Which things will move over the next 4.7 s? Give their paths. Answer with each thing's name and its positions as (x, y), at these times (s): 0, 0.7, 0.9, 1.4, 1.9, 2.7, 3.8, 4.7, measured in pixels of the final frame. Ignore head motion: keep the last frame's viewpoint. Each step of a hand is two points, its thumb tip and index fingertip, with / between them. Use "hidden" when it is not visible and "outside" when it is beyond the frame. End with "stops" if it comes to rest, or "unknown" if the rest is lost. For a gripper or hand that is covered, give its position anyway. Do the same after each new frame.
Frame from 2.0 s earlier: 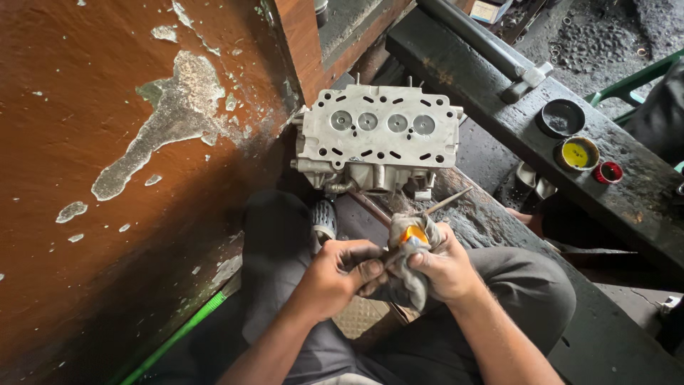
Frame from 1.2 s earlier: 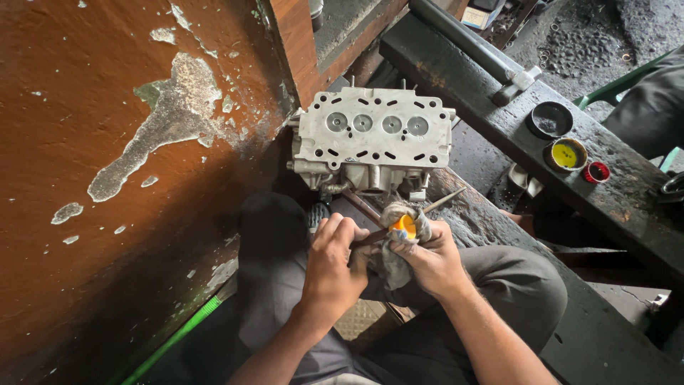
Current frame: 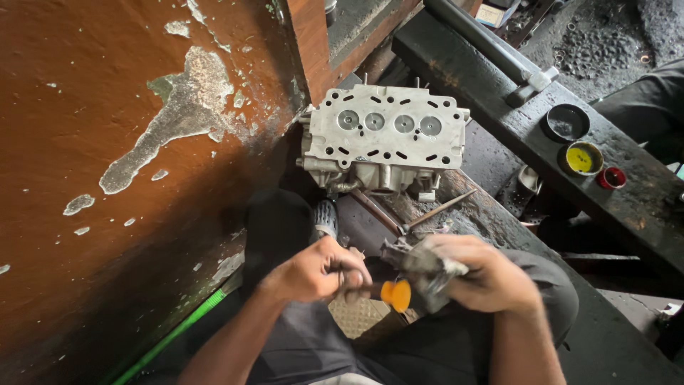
valve lapping stick with orange suction cup: (363, 290) (392, 280) (422, 223) (463, 101) (445, 97) (457, 90) (447, 107) (462, 82)
grey cleaning rag: (425, 269) (453, 233) (467, 220) stops
aluminium cylinder head: (385, 136) (385, 136) (385, 136) (385, 136) (385, 136) (397, 126) (385, 138) (386, 141)
left hand: (360, 280)/(365, 291) (387, 258)/(400, 259) (415, 247)/(431, 235) (453, 298)/(450, 249) (450, 293)/(440, 245) (373, 177)/(380, 178) (350, 183)/(352, 183) (348, 181)/(345, 179)
right hand: (436, 281)/(428, 272) (452, 239)/(472, 187) (422, 301)/(412, 262) (544, 14)/(506, 79) (468, 34)/(472, 79) (511, 6)/(488, 59) (495, 26)/(482, 80) (485, 58)/(484, 50)

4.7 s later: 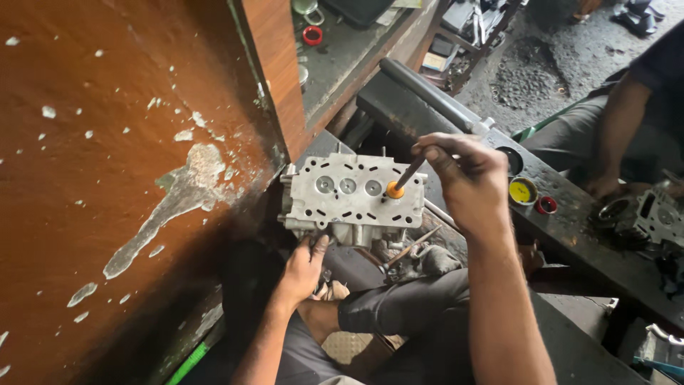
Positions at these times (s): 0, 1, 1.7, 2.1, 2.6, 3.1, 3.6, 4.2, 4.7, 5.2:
valve lapping stick with orange suction cup: (414, 168) (415, 154) (413, 161) (415, 165) (419, 173) (409, 170) (417, 174) (428, 160) (411, 176) (415, 172)
left hand: (325, 238)/(322, 232) (326, 236)/(322, 237) (326, 239)/(318, 236) (292, 220)/(282, 204) (301, 216)/(295, 209) (296, 233)/(271, 221) (330, 248)/(308, 230) (461, 143)/(451, 94) (443, 194)/(435, 131) (421, 98)/(420, 57)
right hand: (430, 151)/(429, 142) (439, 136)/(427, 135) (425, 150)/(425, 145) (439, 137)/(421, 142) (417, 159)/(403, 174) (433, 164)/(424, 148) (429, 164)/(426, 164) (484, 97)/(458, 96) (475, 106)/(453, 102) (461, 119)/(428, 115)

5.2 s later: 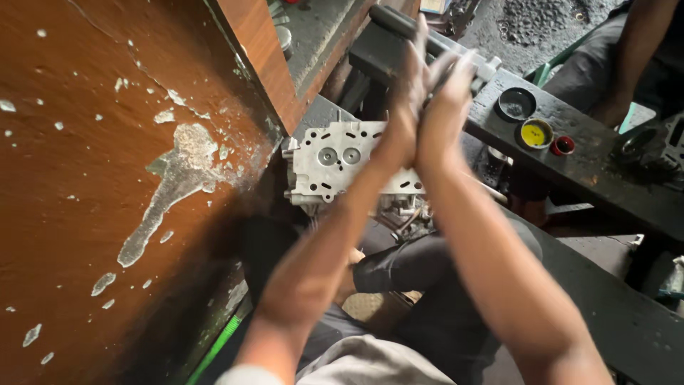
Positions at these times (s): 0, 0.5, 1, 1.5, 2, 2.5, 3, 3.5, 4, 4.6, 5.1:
valve lapping stick with orange suction cup: (421, 135) (425, 130) (429, 124) hidden hidden hidden (440, 120) (447, 110) (442, 106) (436, 106) (427, 113)
left hand: (421, 52)/(417, 2) (406, 5)/outside (299, 152)/(281, 108) (451, 5)/outside (432, 14)/outside (422, 66)/(432, 32) (393, 160)/(386, 131) (458, 109)/(464, 95) (468, 105)/(457, 96) (461, 107)/(445, 98) (448, 116)/(445, 103)
right hand: (469, 70)/(433, 70) (438, 89)/(437, 70) (442, 63)/(424, 100) (467, 64)/(421, 61) (462, 97)/(448, 76) (477, 79)/(451, 65) (506, 88)/(483, 90) (551, 161)/(576, 135) (545, 164)/(561, 141) (545, 163)/(561, 138) (459, 167)/(460, 139)

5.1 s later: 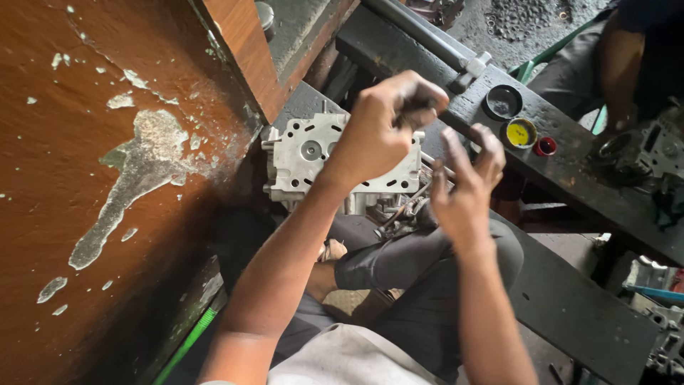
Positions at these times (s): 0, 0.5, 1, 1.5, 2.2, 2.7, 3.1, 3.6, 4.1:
valve lapping stick with orange suction cup: (415, 110) (420, 109) (409, 111) (421, 108) (418, 111) (414, 120) (411, 139) (413, 134) (416, 129)
left hand: (436, 114)/(433, 100) (460, 114)/(425, 95) (444, 114)/(421, 102) (455, 115)/(432, 98) (431, 114)/(431, 101) (458, 131)/(425, 73) (451, 91)/(436, 37) (428, 76)/(434, 32) (390, 140)/(395, 94)
right hand: (445, 166)/(448, 138) (403, 185)/(396, 169) (406, 200)/(421, 164) (390, 204)/(406, 164) (430, 212)/(431, 213) (454, 94)/(446, 111) (507, 30)/(481, 30) (478, 43)/(454, 37) unknown

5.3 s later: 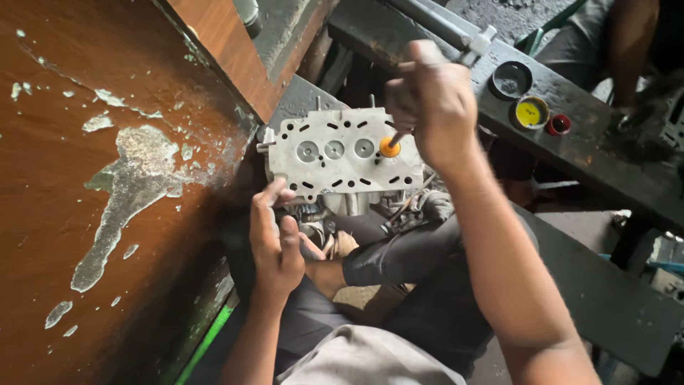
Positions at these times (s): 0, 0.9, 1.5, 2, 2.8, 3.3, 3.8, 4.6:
left hand: (298, 211)/(287, 175) (338, 234)/(315, 189) (341, 237)/(320, 193) (343, 234)/(324, 193) (361, 162)/(378, 140) (363, 161)/(377, 149) (358, 163)/(379, 147) (383, 245)/(398, 221)
right hand: (437, 48)/(423, 92) (418, 126)/(423, 100) (410, 129)/(421, 105) (408, 128)/(418, 107) (408, 138)/(419, 84) (413, 128)/(425, 95) (421, 124)/(420, 110) (398, 135)/(410, 89)

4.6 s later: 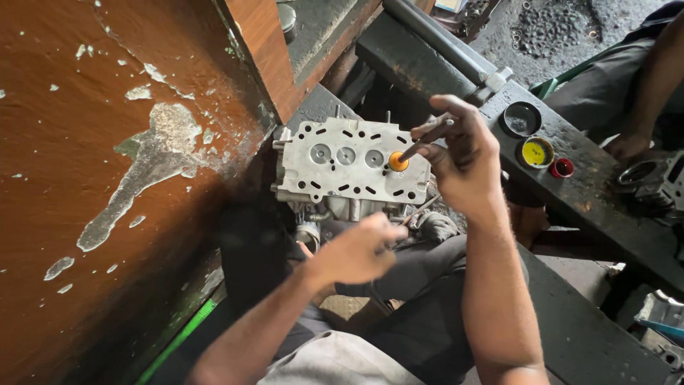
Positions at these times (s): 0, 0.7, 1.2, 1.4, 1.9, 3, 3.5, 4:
valve lapping stick with orange suction cup: (422, 142) (421, 137) (429, 141) (418, 131) (420, 124) (424, 128) (412, 125) (402, 122)
left hand: (385, 250)/(403, 229) (409, 233)/(407, 235) (419, 236)/(409, 215) (448, 11)/outside (462, 37)/outside (321, 65)/(347, 53) (425, 46)/(441, 59) (440, 84)/(450, 34)
right hand: (418, 144)/(436, 102) (419, 141)/(431, 109) (458, 78)/(463, 50) (487, 46)/(446, 33) (461, 78)/(447, 64) (451, 28)/(451, 68) (479, 39)/(417, 58) (492, 60)/(444, 58)

